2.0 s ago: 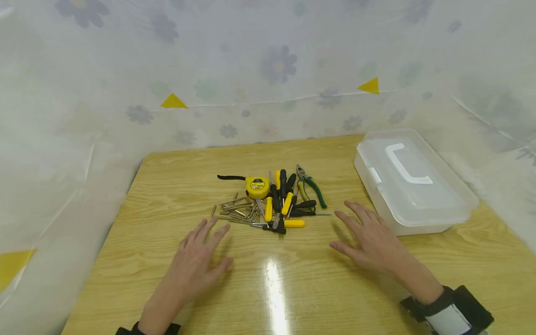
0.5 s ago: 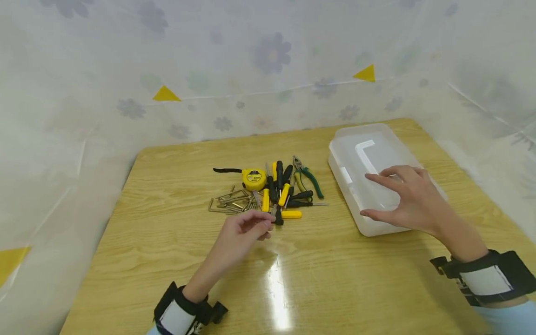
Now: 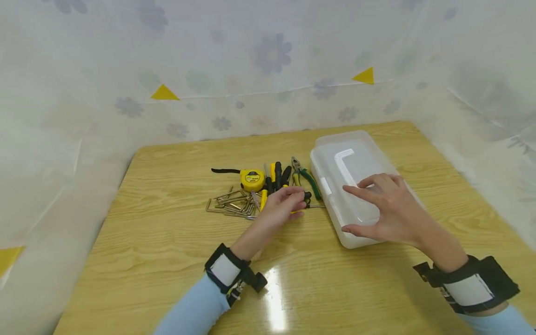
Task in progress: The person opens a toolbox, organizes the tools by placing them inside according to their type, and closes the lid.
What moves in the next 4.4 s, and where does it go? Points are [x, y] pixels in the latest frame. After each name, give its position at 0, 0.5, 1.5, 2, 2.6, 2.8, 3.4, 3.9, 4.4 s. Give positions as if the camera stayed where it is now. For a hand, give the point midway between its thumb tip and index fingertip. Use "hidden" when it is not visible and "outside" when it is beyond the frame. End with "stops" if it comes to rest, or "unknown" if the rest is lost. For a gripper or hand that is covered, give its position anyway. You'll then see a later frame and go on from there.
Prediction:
left hand: [305, 193] [324, 185] [328, 186] [315, 198] [314, 211] [322, 210] [325, 197] stops
right hand: [348, 208] [346, 208] [342, 212] [340, 213] [339, 213] [340, 213] [340, 207] [369, 188] [425, 162]

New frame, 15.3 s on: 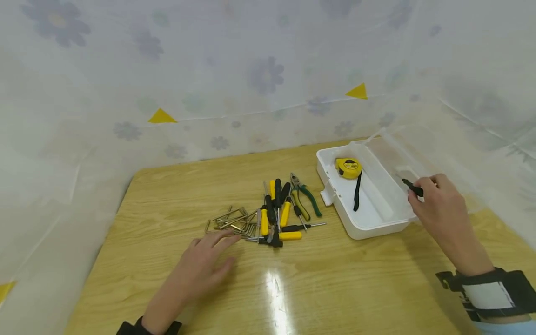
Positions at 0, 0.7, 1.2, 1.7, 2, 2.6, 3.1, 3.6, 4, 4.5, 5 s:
black-handled screwdriver: [276, 236] [276, 236] [276, 236] [274, 239] [273, 241] [280, 203] [303, 209] [329, 196] [388, 173] [394, 179] [402, 179]
left hand: [239, 247] [240, 252] [222, 246] [209, 243] [206, 243] [208, 244] [207, 244] [219, 247] [240, 252] [256, 262] [257, 265]
right hand: [417, 189] [386, 191] [319, 219] [269, 240] [272, 240] [282, 206] [304, 207] [335, 201] [391, 180] [402, 185] [395, 180]

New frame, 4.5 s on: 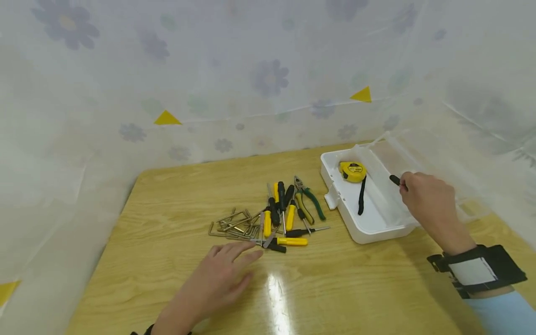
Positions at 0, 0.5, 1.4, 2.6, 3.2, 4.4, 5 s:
black-handled screwdriver: [399, 182] [407, 182] [421, 182] [421, 182] [421, 182] hidden hidden
yellow-handled screwdriver: [291, 241] [291, 241] [291, 241] [298, 236] [327, 197] [374, 167] [400, 169]
left hand: [260, 264] [260, 267] [230, 247] [219, 246] [218, 247] [228, 247] [263, 255]
right hand: [407, 188] [400, 184] [321, 211] [305, 239] [322, 196] [381, 179] [409, 180]

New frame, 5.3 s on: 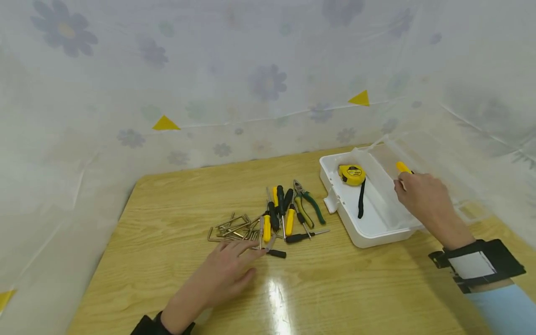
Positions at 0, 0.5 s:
yellow-handled screwdriver: [405, 169] [396, 159]
right hand: [404, 187] [389, 181]

